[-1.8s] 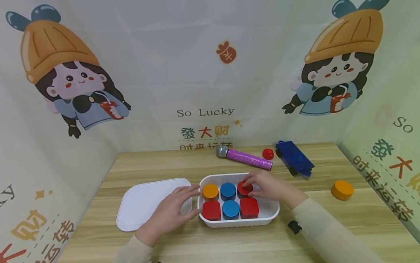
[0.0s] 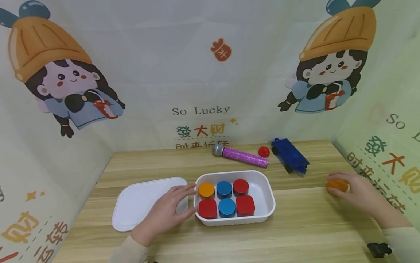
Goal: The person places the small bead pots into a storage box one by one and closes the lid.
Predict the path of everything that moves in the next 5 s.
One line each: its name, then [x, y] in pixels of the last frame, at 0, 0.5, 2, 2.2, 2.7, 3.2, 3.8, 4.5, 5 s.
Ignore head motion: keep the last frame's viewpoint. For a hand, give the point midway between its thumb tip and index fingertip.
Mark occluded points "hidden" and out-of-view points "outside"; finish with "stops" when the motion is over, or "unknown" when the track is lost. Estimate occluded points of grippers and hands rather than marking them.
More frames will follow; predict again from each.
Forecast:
orange round bead pot: [337, 186] [336, 187] [288, 184] [275, 182] [261, 188] [258, 192] stops
right hand: [313, 180] [320, 184] [278, 183] [267, 181] [253, 186] [250, 190] [249, 190] [261, 190] [261, 191]

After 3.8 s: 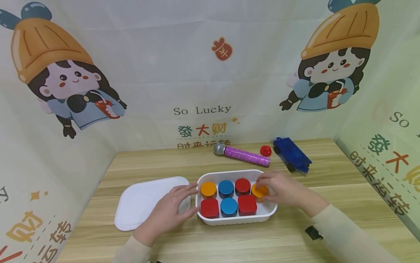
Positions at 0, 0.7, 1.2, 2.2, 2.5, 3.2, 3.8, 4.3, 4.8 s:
white storage box lid: [151, 202] [151, 202] [151, 202] [153, 203] [153, 203] [151, 202] [152, 197] [150, 184] [168, 173]
left hand: [195, 195] [194, 193] [164, 188] [123, 200] [124, 201] [121, 196] [121, 188] [118, 176] [130, 171]
right hand: [251, 189] [263, 189] stops

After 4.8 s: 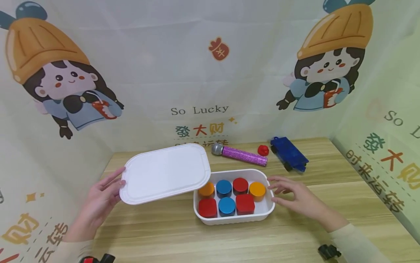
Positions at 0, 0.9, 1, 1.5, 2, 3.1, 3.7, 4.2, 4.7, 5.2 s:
white storage box lid: [165, 173] [214, 185] [216, 186] [220, 189] [225, 188] [229, 177] [232, 189] [234, 192] stops
left hand: [128, 172] [173, 179] [173, 179] [176, 180] [178, 181] [182, 179] [189, 182] [191, 186] stops
right hand: [260, 189] [258, 183] [257, 180] [255, 181] [259, 177] [265, 172] [259, 179] [259, 182] stops

